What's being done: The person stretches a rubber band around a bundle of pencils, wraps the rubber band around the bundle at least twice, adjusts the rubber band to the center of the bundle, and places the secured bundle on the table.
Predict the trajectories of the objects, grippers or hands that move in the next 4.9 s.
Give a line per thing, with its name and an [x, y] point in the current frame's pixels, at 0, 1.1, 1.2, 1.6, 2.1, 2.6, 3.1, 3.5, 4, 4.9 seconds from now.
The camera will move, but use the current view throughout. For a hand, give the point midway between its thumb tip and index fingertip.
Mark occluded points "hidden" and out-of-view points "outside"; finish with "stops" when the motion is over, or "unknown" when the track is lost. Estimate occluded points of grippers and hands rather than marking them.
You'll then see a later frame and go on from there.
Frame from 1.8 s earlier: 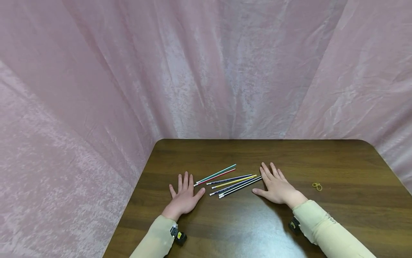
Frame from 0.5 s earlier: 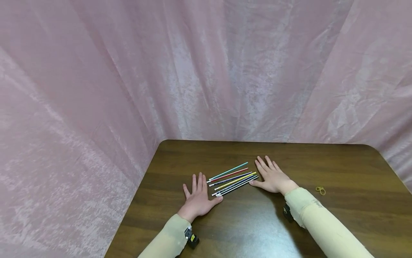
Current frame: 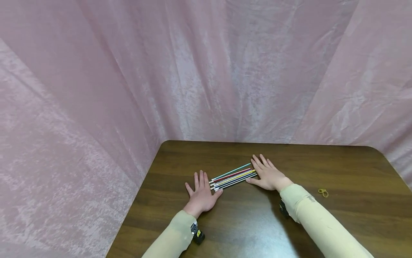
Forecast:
left hand: [211, 180] [212, 181] [213, 181] [217, 178] [226, 178] [227, 180] [226, 179] [226, 180] [228, 184] [228, 187]
right hand: [247, 169] [244, 172] [245, 172] [242, 171] [236, 176] [235, 177] [234, 179] [235, 180] [237, 181] [238, 184]

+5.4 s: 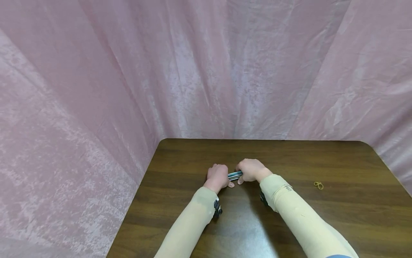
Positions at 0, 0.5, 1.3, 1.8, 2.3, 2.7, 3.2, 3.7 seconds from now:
bundle of colored pencils: [234, 176] [234, 176] [236, 167] [235, 166] [232, 166] stops
left hand: [228, 182] [229, 180] [233, 167] [232, 165] [227, 165] stops
right hand: [237, 179] [237, 177] [240, 168] [241, 166] [250, 162] [255, 166] stops

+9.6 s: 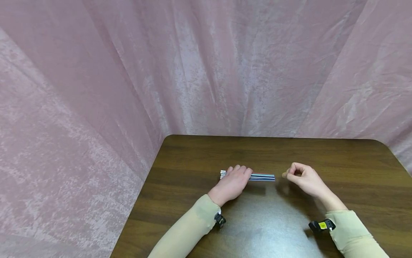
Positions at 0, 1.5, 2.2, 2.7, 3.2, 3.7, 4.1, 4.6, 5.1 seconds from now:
bundle of colored pencils: [248, 176] [253, 178] [248, 174] [247, 173] [249, 171] [248, 169] [238, 165] [236, 162] [242, 163]
yellow rubber band: [285, 174] [273, 169] [268, 169] [268, 168] [268, 168] [258, 171] [249, 173] [246, 171] [253, 170]
left hand: [245, 176] [249, 178] [245, 173] [242, 172] [248, 174] [247, 171] [235, 167] [236, 163] [238, 163]
right hand: [285, 176] [272, 171] [268, 171] [269, 173] [264, 175] [252, 184] [244, 193] [238, 184] [257, 159]

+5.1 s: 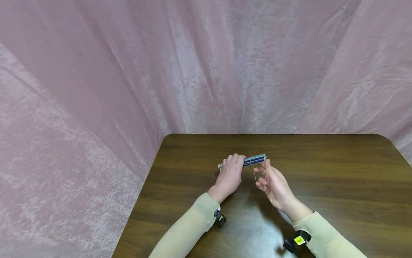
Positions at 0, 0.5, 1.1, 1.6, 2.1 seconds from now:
bundle of colored pencils: [243, 163] [247, 173] [235, 166] [234, 160] [239, 170]
yellow rubber band: [254, 171] [258, 175] [247, 171] [245, 162] [251, 173]
left hand: [239, 163] [244, 172] [232, 167] [232, 162] [237, 168]
right hand: [258, 160] [252, 174] [244, 193] [253, 162] [251, 168]

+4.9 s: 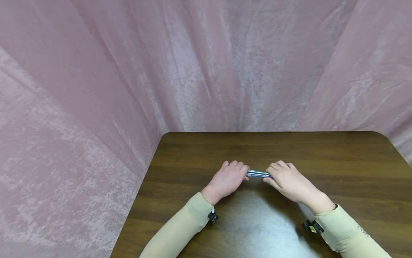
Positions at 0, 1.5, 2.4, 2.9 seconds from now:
right hand: [263, 178] [258, 177] [255, 179] [255, 181]

